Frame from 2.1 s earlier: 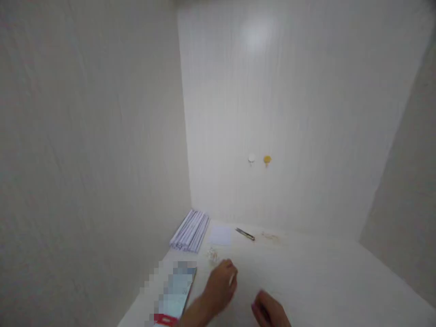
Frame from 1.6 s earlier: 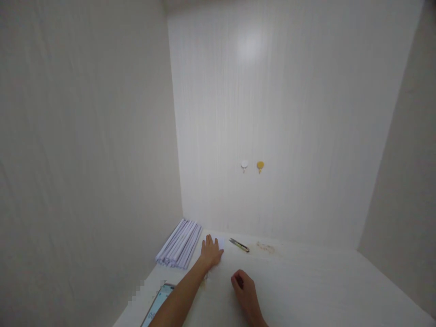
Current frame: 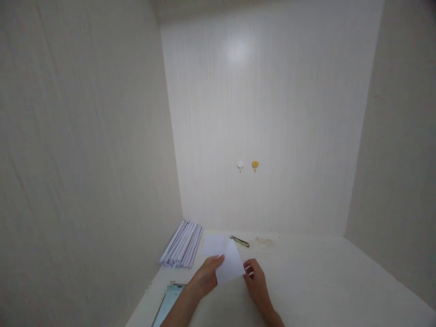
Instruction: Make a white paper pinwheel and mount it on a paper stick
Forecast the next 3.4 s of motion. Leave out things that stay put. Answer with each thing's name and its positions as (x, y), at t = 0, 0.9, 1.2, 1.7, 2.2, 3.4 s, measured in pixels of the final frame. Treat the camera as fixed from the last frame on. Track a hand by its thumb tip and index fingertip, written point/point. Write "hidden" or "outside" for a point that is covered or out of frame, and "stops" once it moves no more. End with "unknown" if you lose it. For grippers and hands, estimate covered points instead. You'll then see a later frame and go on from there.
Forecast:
white square paper sheet: (228, 261) (240, 299) (239, 310) (246, 316) (239, 310) (239, 305)
left hand: (226, 255)/(234, 261) (223, 281)/(238, 287) (231, 297)/(232, 294) (229, 295)/(238, 295) (238, 305)/(240, 292) (234, 301)/(232, 291)
right hand: (246, 270)/(243, 269) (257, 318)/(249, 318) (251, 325)/outside (251, 309)/(257, 320) (244, 311)/(252, 319) (240, 314)/(248, 325)

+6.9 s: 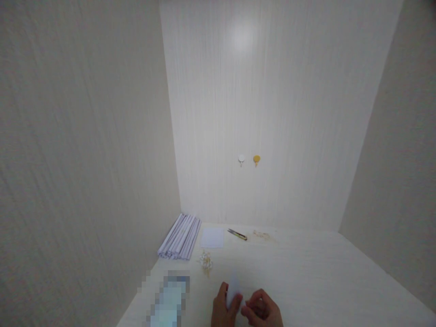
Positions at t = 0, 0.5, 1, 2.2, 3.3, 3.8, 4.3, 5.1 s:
white square paper sheet: (234, 291) (238, 293) (241, 293) (240, 297) (238, 300) (243, 293) (244, 287) (249, 301)
left hand: (240, 295)/(235, 291) (239, 291)/(235, 288) (238, 294)/(235, 304) (240, 297)/(236, 300) (235, 268)/(237, 278) (242, 266)/(241, 278) (241, 273)/(239, 284) (239, 291)/(237, 305)
right hand: (243, 306)/(252, 308) (246, 298)/(255, 302) (250, 292)/(260, 298) (248, 295)/(257, 298) (245, 302)/(255, 302) unknown

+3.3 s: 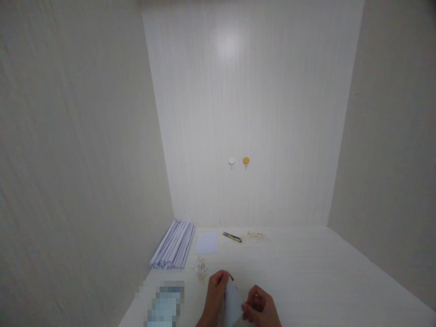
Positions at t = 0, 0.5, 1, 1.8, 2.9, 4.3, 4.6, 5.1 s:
white square paper sheet: (232, 303) (238, 296) (239, 290) (244, 303) (247, 325) outside stops
left hand: (229, 272)/(231, 281) (236, 268)/(235, 281) (235, 276)/(234, 287) (234, 295)/(233, 309) (245, 312)/(244, 326) unknown

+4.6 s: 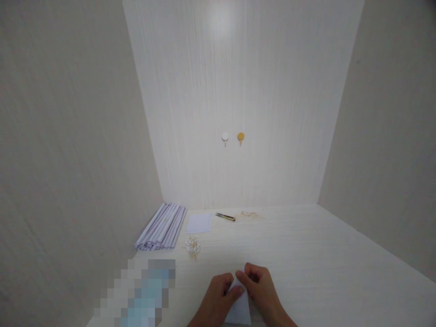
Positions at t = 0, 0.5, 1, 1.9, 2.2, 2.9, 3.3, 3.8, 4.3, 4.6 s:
white square paper sheet: (240, 305) (241, 305) (242, 305) (242, 307) (241, 307) (221, 273) (225, 278) (222, 275) stops
left hand: (241, 286)/(232, 296) (242, 287)/(231, 295) (243, 286)/(233, 296) (244, 289)/(233, 300) (243, 289)/(232, 297) (219, 258)/(217, 258) (224, 262)/(223, 265) (221, 260)/(220, 262) (215, 250)/(218, 254) (215, 250)/(217, 251)
right hand: (236, 272)/(247, 284) (238, 272)/(248, 286) (236, 270)/(246, 281) (238, 269)/(248, 282) (236, 270)/(248, 286) (233, 273)/(242, 291) (229, 281)/(236, 296) (232, 275)/(237, 290) (232, 276)/(236, 298) (231, 277)/(236, 299)

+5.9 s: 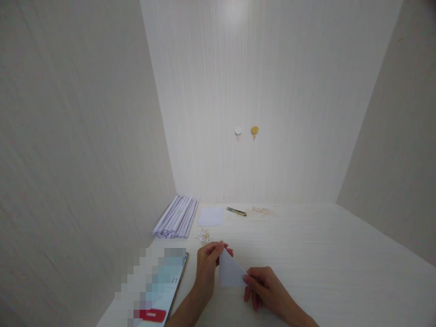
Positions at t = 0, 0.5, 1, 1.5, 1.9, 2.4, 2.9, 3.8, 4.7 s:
white square paper sheet: (229, 272) (228, 276) (231, 271) (231, 274) (243, 292) (242, 294) (238, 297) (244, 297) (245, 296)
left hand: (224, 241)/(227, 247) (226, 244)/(226, 249) (230, 246)/(235, 254) (230, 249)/(233, 261) (247, 267)/(245, 273) (237, 255)/(242, 265) (242, 261)/(244, 271) (240, 257)/(231, 271) (236, 255)/(236, 273)
right hand: (241, 276)/(246, 295) (241, 275)/(245, 297) (243, 270)/(246, 288) (242, 275)/(247, 294) (240, 273)/(250, 291) (240, 277)/(256, 290) (240, 271)/(248, 292) (244, 276)/(252, 288) (240, 272)/(255, 286)

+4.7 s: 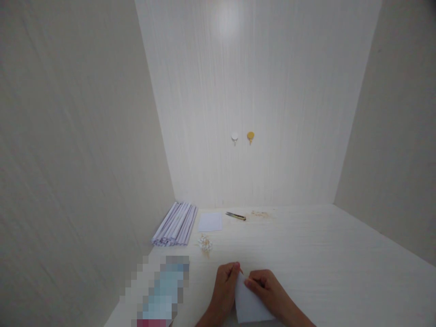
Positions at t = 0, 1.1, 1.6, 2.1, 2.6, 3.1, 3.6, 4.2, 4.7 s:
white square paper sheet: (249, 303) (235, 283) (229, 280) (236, 266) (241, 287) (241, 286) (244, 281) (243, 283) (245, 272)
left hand: (238, 261)/(238, 280) (223, 250)/(233, 266) (223, 249)/(224, 263) (231, 253)/(227, 269) (237, 263)/(238, 275) (243, 268)/(244, 274) (243, 268)/(248, 269) (242, 265)/(248, 270) (238, 262)/(245, 263)
right hand: (242, 279)/(258, 293) (245, 273)/(256, 290) (244, 280)/(250, 295) (246, 271)/(251, 290) (247, 279)/(241, 273) (244, 287)/(250, 297) (248, 275)/(257, 286) (247, 276)/(254, 286) (249, 267)/(252, 268)

